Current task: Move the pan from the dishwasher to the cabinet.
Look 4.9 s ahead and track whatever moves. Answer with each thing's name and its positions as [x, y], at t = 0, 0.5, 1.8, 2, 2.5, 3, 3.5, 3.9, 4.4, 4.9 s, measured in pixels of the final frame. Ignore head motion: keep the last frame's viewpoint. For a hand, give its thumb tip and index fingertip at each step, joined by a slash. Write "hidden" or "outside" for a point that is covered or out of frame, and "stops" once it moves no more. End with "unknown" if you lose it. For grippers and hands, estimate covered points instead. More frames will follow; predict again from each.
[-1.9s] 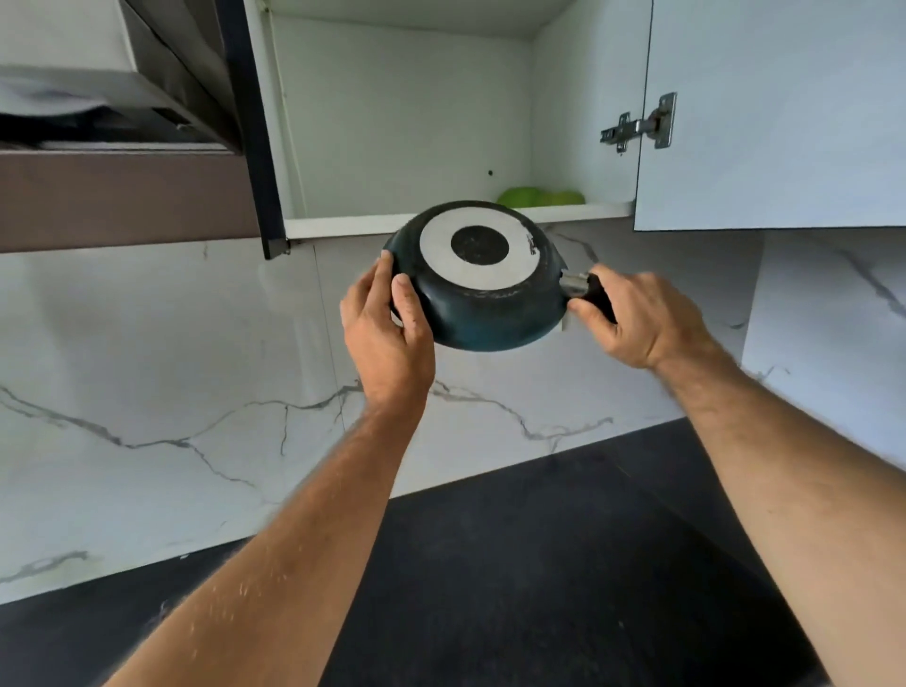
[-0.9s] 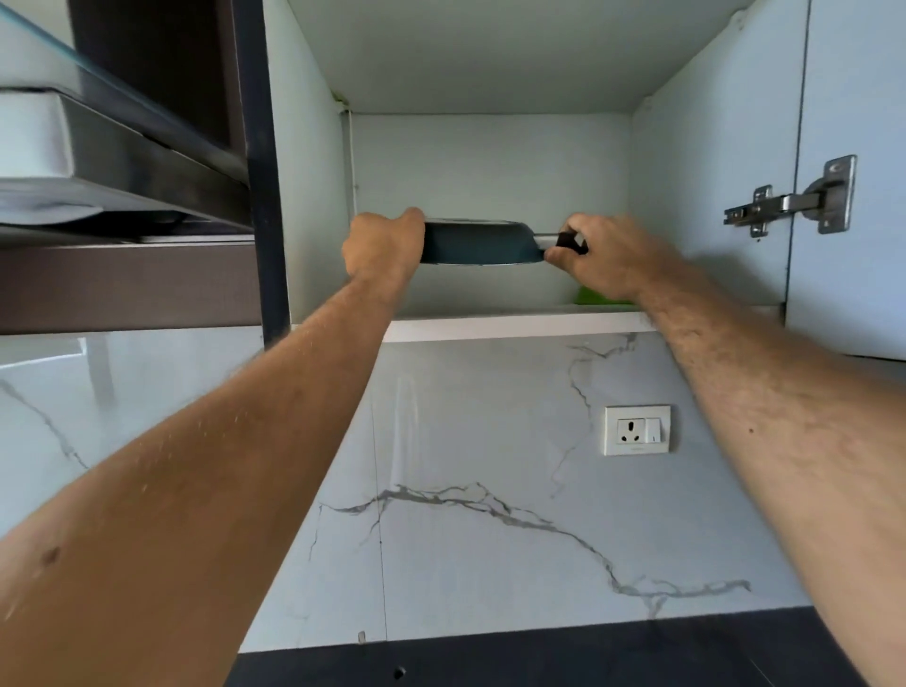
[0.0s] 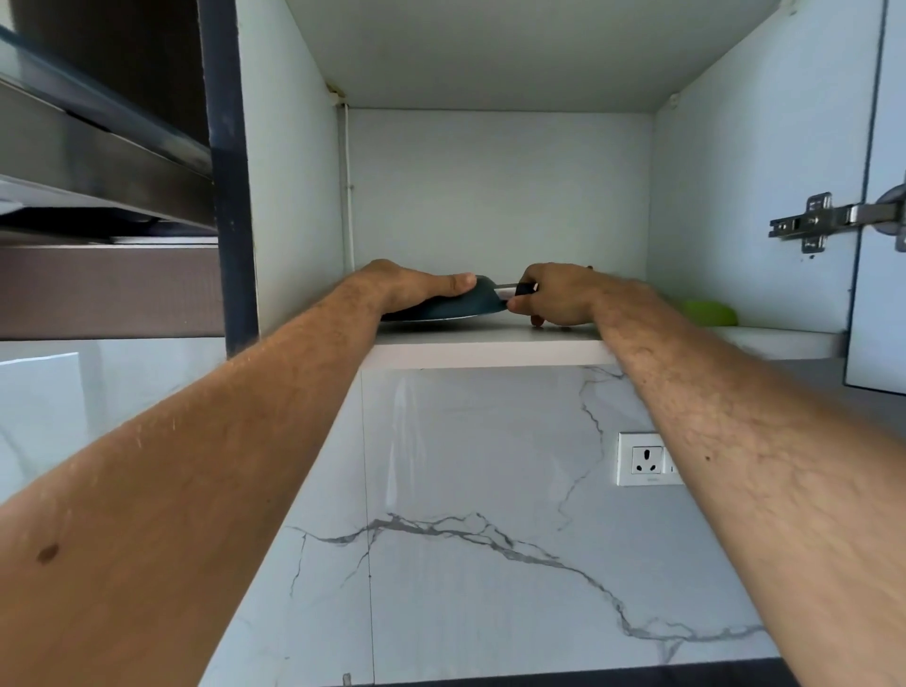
dark teal frying pan: [442, 303] [436, 309] [444, 301] [445, 299] [446, 301] [442, 314] [388, 312] stops
left hand: [476, 277]/[409, 292] [476, 290]/[397, 289] [476, 311]/[387, 285] [477, 307]/[388, 284] [474, 312]/[384, 283] [474, 277]/[381, 248] [436, 286]/[438, 225] [441, 288]/[443, 230] [449, 265]/[471, 208] [788, 34]/outside
right hand: [507, 300]/[520, 298] [501, 303]/[513, 300] [513, 316]/[511, 310] [527, 311]/[517, 310] [532, 314]/[514, 300] [523, 311]/[522, 294] [567, 284]/[559, 279] [582, 283]/[584, 277] [646, 255]/[661, 245] unknown

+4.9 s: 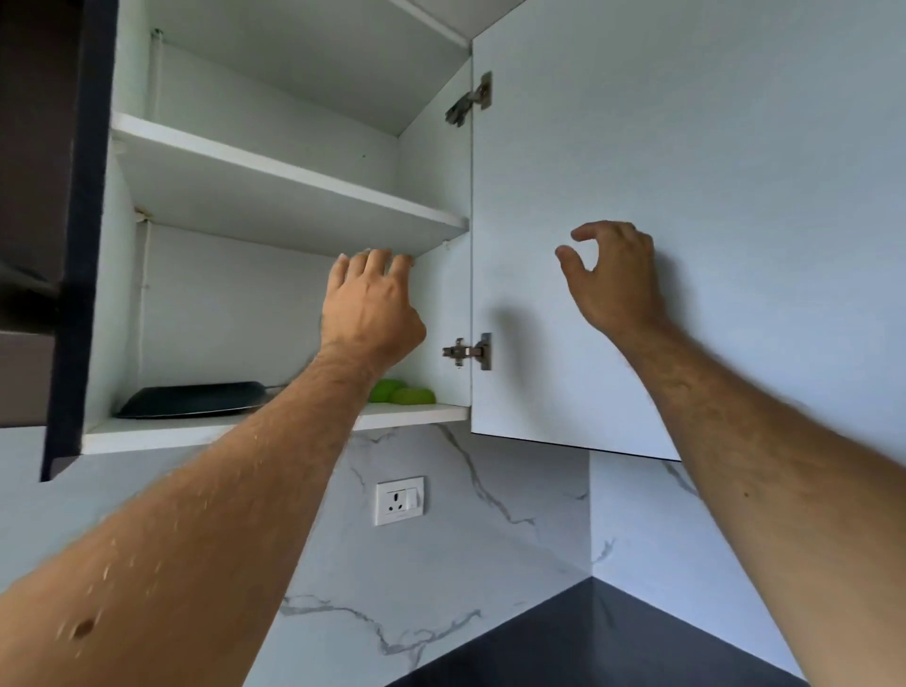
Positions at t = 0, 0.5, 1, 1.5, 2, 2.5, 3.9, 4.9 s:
brown upper cabinet door with white inside: [679, 220] [679, 220] [687, 203] [686, 173] [505, 37] [346, 159] [322, 259] [265, 357]
left hand: [401, 307]/[405, 255] [602, 299]/[609, 235] [640, 334]/[643, 267] [536, 324]/[528, 228] [232, 348]/[240, 200] outside [38, 481]/[62, 373] outside/[107, 644]
right hand: [565, 249]/[576, 237] [813, 194]/[826, 171] [884, 258]/[856, 208] outside [502, 145]/outside [120, 246]/[164, 167] [169, 461]/[158, 387] outside/[310, 616]

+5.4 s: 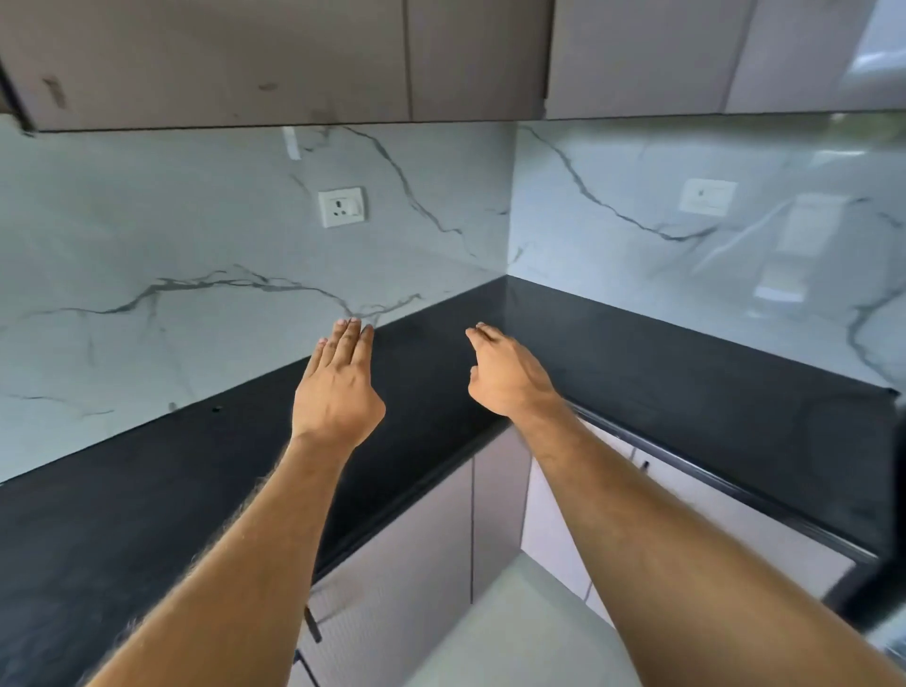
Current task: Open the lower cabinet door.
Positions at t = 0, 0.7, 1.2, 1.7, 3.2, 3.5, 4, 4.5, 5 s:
pinkish lower cabinet door with black handle: [743, 538] [743, 538] [743, 538] [710, 528] [725, 609] [736, 625] [758, 646] [785, 680] outside
left hand: [354, 380]/[361, 316] [549, 415]/[563, 370] [578, 421]/[601, 392] [615, 421]/[628, 411] [613, 541]/[643, 521] [630, 577]/[664, 554] [643, 582]/[681, 563] [693, 617]/[735, 597] [669, 619]/[712, 600]
right hand: [479, 369]/[473, 325] [643, 419]/[636, 388] [649, 468]/[639, 468] [636, 484]/[643, 478] [641, 599]/[671, 612] [669, 604]/[720, 627] [721, 666]/[788, 655] outside outside

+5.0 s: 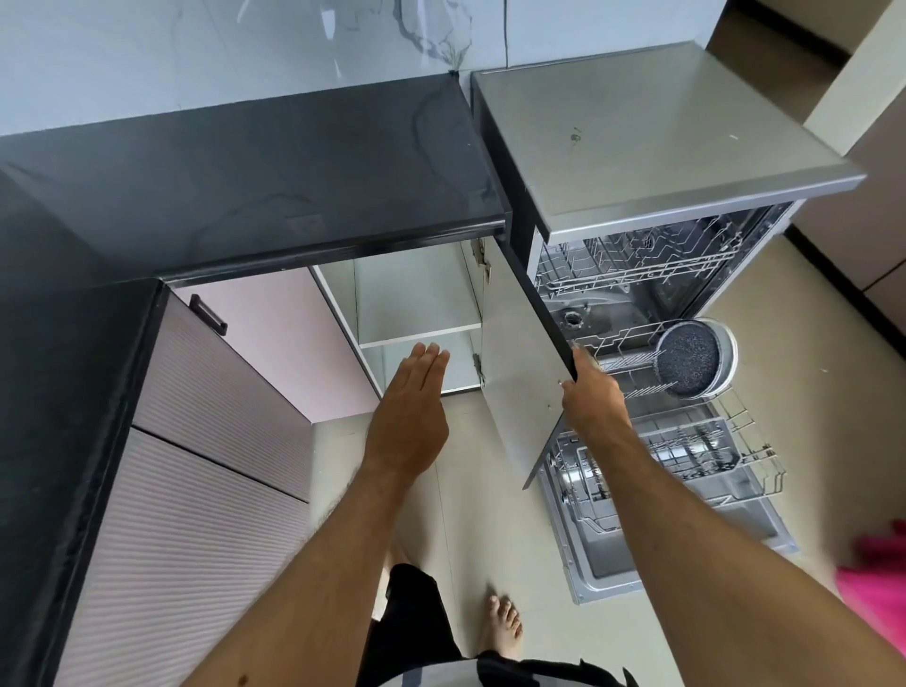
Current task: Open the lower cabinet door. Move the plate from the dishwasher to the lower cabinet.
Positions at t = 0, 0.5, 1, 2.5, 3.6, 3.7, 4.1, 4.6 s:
speckled brown plate: [602, 379] [602, 379] [602, 379] [602, 379] [602, 379] [602, 379] [602, 379] [592, 363]
left hand: [422, 399]/[439, 353] [410, 403]/[428, 360] [397, 433]/[425, 391] [653, 492]/[674, 448] [626, 415]/[614, 390] [624, 411]/[611, 387] [605, 402]/[585, 382] [599, 385]/[584, 377]
right hand: [572, 387]/[574, 353] [572, 407]/[572, 348] [561, 452]/[566, 390] [752, 499]/[735, 444] [681, 407]/[664, 373] [673, 404]/[657, 371] [632, 399]/[623, 368] [596, 386]/[599, 369]

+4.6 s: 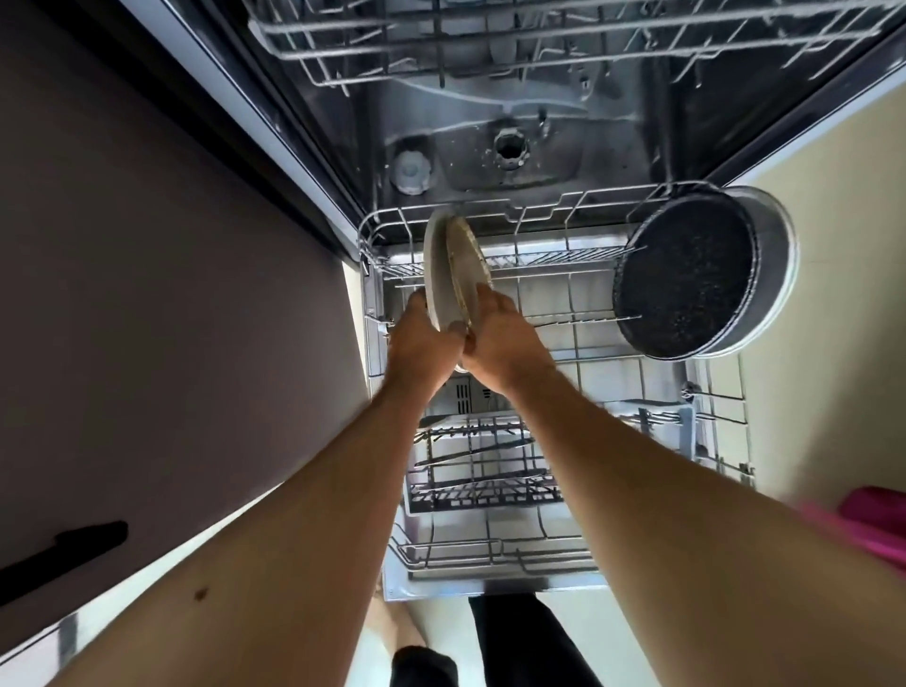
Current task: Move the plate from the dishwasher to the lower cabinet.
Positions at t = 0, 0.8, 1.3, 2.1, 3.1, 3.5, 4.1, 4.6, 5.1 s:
white plate: [439, 276] [442, 358] hidden hidden hidden hidden hidden outside outside
speckled brown plate: [469, 269] [491, 310] [629, 560] hidden hidden hidden hidden outside [67, 76]
left hand: [456, 330]/[437, 301] [425, 404]/[414, 378] unknown
right hand: [452, 329]/[477, 286] [491, 379]/[485, 372] unknown

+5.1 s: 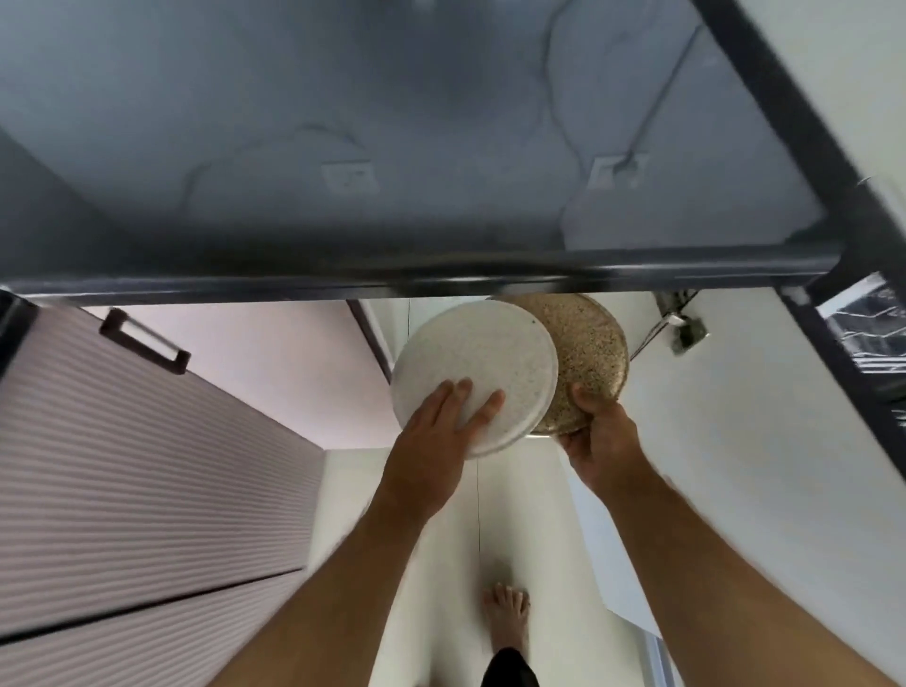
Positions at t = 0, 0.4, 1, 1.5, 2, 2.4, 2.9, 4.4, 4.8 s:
white plate: [474, 375] [473, 289] [466, 245] [463, 238] [465, 236] [465, 232] [464, 226] [473, 257] [473, 257]
speckled brown plate: [578, 354] [552, 278] [534, 233] [526, 235] [527, 236] [528, 231] [528, 229] [530, 254] [530, 254]
left hand: [455, 439]/[492, 400] [459, 329]/[478, 302] [442, 273]/[461, 245] [456, 269]/[458, 233] [486, 265]/[457, 232] [479, 259]/[452, 231] [480, 255]/[493, 235] [458, 311]/[477, 284] [453, 391]/[476, 348]
right hand: [567, 392]/[567, 379] [548, 303]/[558, 291] [532, 248]/[542, 251] [525, 255]/[529, 251] [488, 269]/[520, 255] [496, 262]/[522, 255] [499, 262]/[490, 251] [518, 317]/[518, 305] [547, 374]/[544, 350]

